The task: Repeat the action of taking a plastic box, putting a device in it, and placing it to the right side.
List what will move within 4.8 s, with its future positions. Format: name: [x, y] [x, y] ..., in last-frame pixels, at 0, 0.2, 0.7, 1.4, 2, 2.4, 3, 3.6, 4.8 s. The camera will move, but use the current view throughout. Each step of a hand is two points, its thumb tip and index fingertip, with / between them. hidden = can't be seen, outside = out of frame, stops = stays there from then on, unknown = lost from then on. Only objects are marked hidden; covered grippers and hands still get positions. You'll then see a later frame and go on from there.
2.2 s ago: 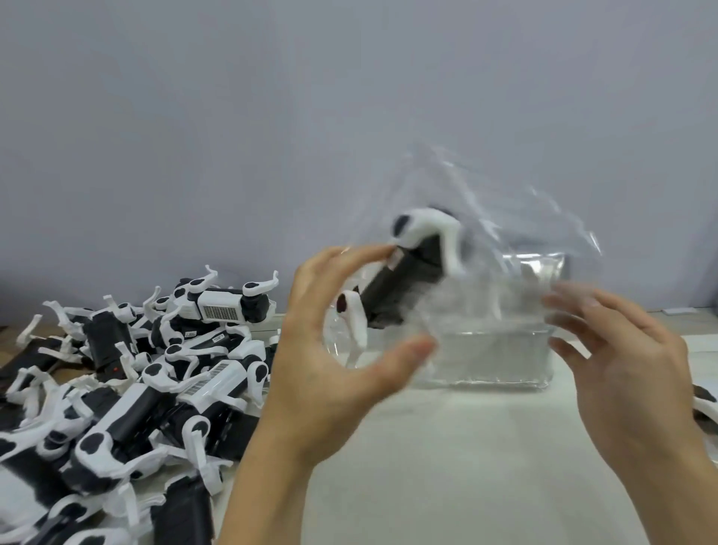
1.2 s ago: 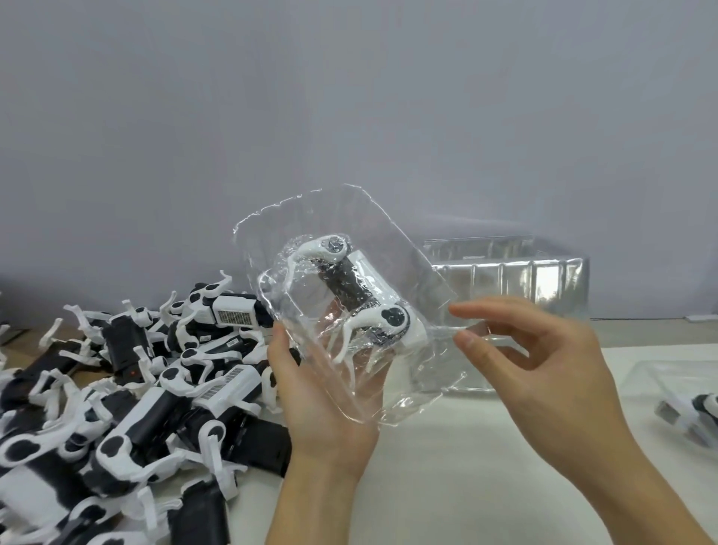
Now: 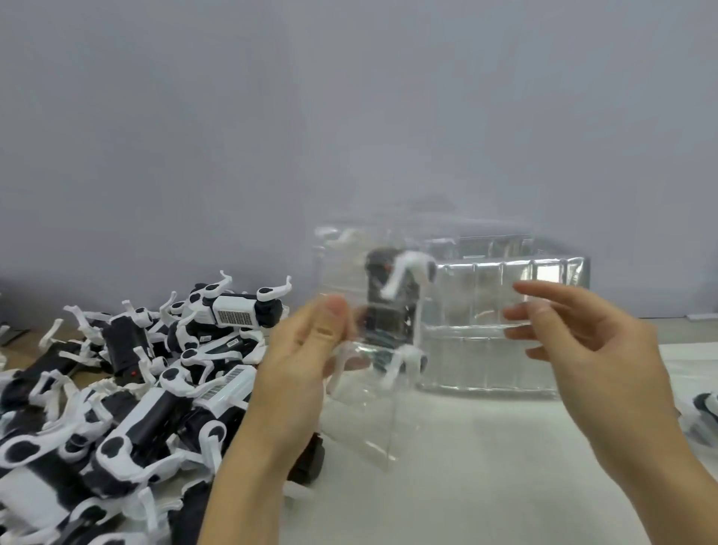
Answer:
black and white robot dog toy: [392, 309] [435, 373] [460, 414] [456, 416] [460, 410] [468, 415] [468, 414] [505, 428] outside
clear plastic tray: [376, 337] [424, 399] [469, 453] [472, 450] [473, 449] [473, 451] [471, 450] [517, 468] outside
left hand: [340, 295]/[368, 345] [434, 371]/[417, 398] [406, 346]/[413, 334] [390, 370]/[409, 351] [390, 368]/[409, 353] [431, 379]/[410, 355] [423, 374]/[408, 354] [435, 369]/[412, 384] unknown
right hand: [537, 299]/[518, 287] [584, 290]/[561, 277] [455, 367]/[446, 354] [416, 415]/[405, 378] [436, 409]/[427, 376] [502, 420]/[497, 405] [511, 431]/[519, 406] [558, 332]/[543, 331] [551, 316]/[533, 311]

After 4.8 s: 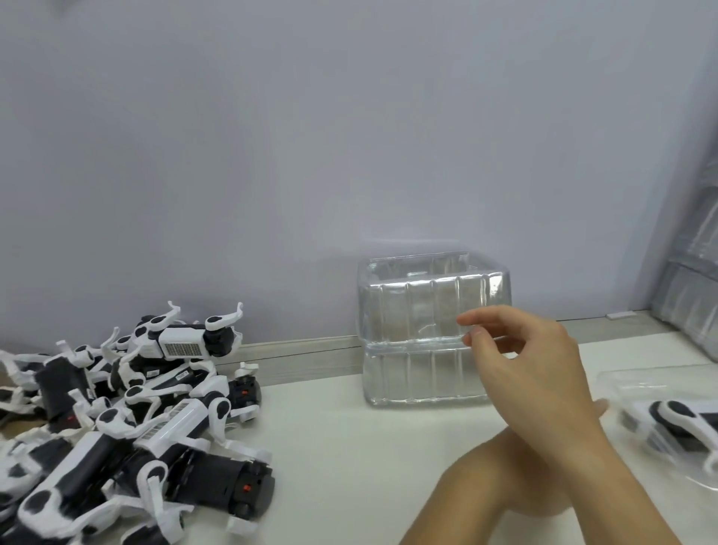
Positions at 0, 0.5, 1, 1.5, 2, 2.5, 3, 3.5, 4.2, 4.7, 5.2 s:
stack of clear plastic trays: [434, 300] [434, 300] [441, 290] [456, 303] [456, 302] [451, 307] [449, 303] [430, 302] [432, 313] stops
clear plastic tray: hidden hidden hidden hidden hidden [425, 205] [300, 340] [285, 360] [355, 536] outside outside
right hand: [473, 329]/[455, 326] [458, 365]/[444, 343] [431, 347]/[432, 324] [447, 342]/[437, 343] [446, 347]/[440, 345] [454, 354]/[448, 356] [457, 341]/[456, 354] [437, 314]/[438, 348] [504, 438]/[467, 420] [447, 464]/[412, 442] [427, 513]/[397, 539]

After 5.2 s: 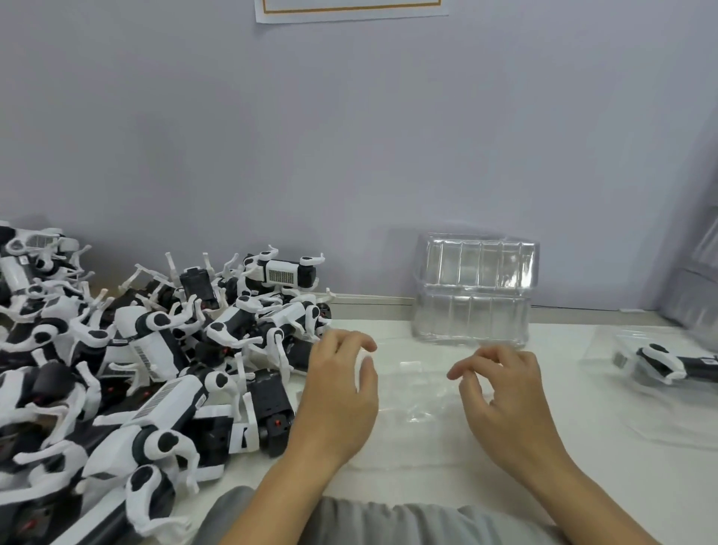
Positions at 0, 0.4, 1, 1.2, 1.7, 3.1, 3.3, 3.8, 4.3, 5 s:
clear plastic tray: [415, 410] [415, 410] [447, 394] [455, 392] [476, 396] [450, 393] [449, 385] [470, 378] stops
black and white robot dog toy: [301, 355] [311, 353] [322, 316] [320, 311] [323, 313] [337, 322] [349, 345] [394, 370] [424, 348] [403, 333]
left hand: [364, 353]/[379, 347] [332, 378]/[349, 368] [335, 329]/[347, 326] [332, 320]/[338, 320] [337, 324]/[341, 323] [346, 326]/[355, 324] [349, 327]/[361, 331] [453, 371]/[446, 384] [467, 383]/[487, 404] [408, 346]/[385, 297]
right hand: [466, 373]/[445, 381] [470, 374]/[452, 386] [496, 359]/[472, 352] [434, 410]/[419, 393] [538, 397]/[473, 360] [440, 413]/[430, 386] [452, 371]/[442, 351] [453, 347]/[435, 324] [465, 345]/[455, 320] [457, 388]/[437, 321]

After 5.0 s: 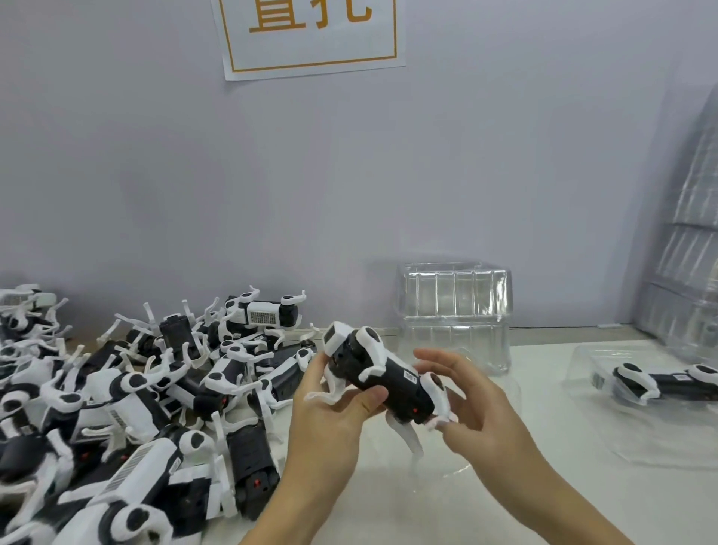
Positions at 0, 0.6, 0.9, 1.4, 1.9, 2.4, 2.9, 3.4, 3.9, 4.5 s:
clear plastic tray: [443, 425] [443, 425] [435, 427] [419, 448] [424, 443] [420, 443] stops
black and white robot dog toy: [381, 374] [411, 328] [440, 316] [394, 371] [405, 384] [408, 392] [407, 404] stops
left hand: [386, 389]/[361, 341] [369, 374]/[373, 339] [379, 393]/[365, 360] [358, 402]/[355, 402] [361, 389]/[369, 369] [370, 372]/[369, 369] [362, 401]/[363, 371] [393, 404]/[389, 375] [394, 390]/[389, 390] [392, 394]/[389, 392]
right hand: [436, 430]/[411, 364] [412, 333]/[406, 314] [440, 325]/[435, 300] [385, 387]/[380, 359] [407, 399]/[388, 370] [395, 412]/[388, 385] [392, 422]/[382, 384] [397, 419]/[382, 379] [396, 408]/[385, 380] [440, 408]/[435, 381]

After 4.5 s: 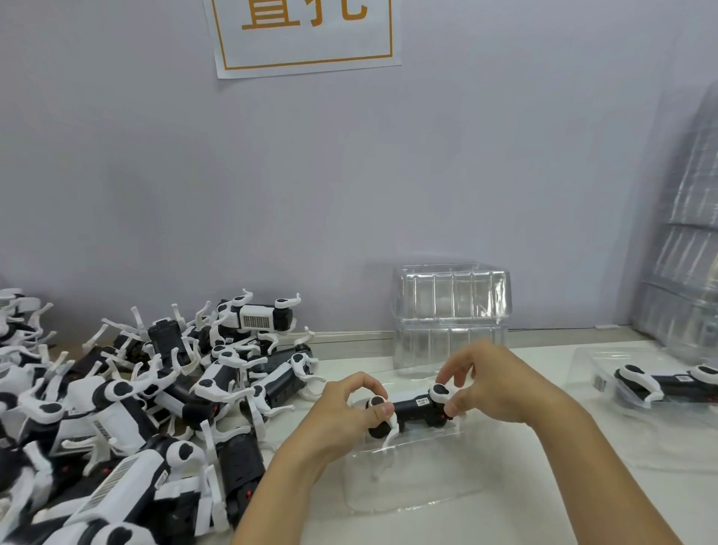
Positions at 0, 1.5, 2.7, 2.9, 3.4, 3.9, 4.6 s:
clear plastic tray: [415, 447] [416, 438] [417, 441] [421, 441] [419, 444] [413, 444] [435, 374]
black and white robot dog toy: [411, 411] [406, 410] [408, 413] [412, 409] [416, 409] [412, 411] [424, 370]
left hand: [390, 399]/[387, 397] [358, 375]/[362, 367] [381, 385]/[363, 364] [380, 384]/[363, 352] [437, 418]/[418, 388] [447, 458]/[415, 394] [448, 429]/[426, 353]
right hand: [440, 413]/[435, 385] [377, 395]/[370, 382] [379, 387]/[373, 390] [405, 361]/[394, 361] [429, 367]/[416, 355] [428, 368]/[413, 357] [466, 311]/[451, 307]

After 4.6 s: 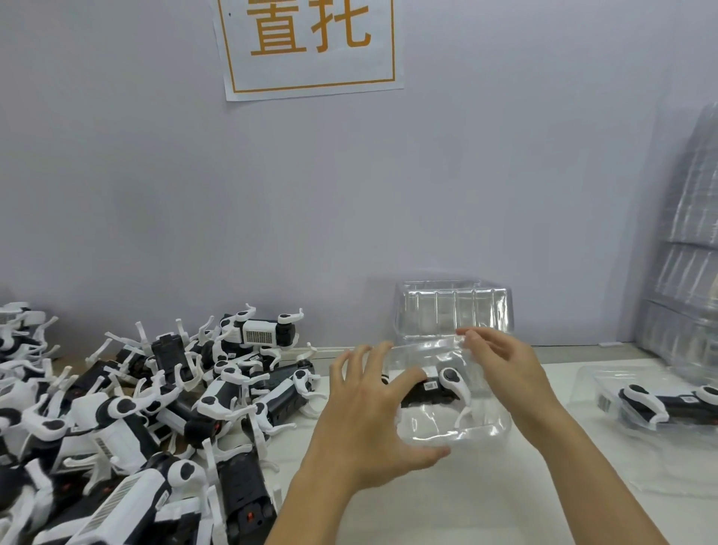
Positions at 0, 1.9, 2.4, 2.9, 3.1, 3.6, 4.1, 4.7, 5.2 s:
clear plastic tray: [438, 393] [352, 346] [353, 345] [354, 343] [374, 355] [426, 454] [478, 433] [545, 424] hidden
black and white robot dog toy: [426, 389] [359, 330] [360, 329] [361, 327] [384, 346] [421, 422] [472, 408] [543, 402] hidden
right hand: [468, 329]/[453, 326] [380, 376]/[384, 281] [383, 371]/[382, 287] [377, 397]/[385, 287] [418, 357]/[423, 297] [447, 341]/[437, 320] [415, 340]/[400, 333] [444, 322]/[426, 312] [464, 319]/[445, 305]

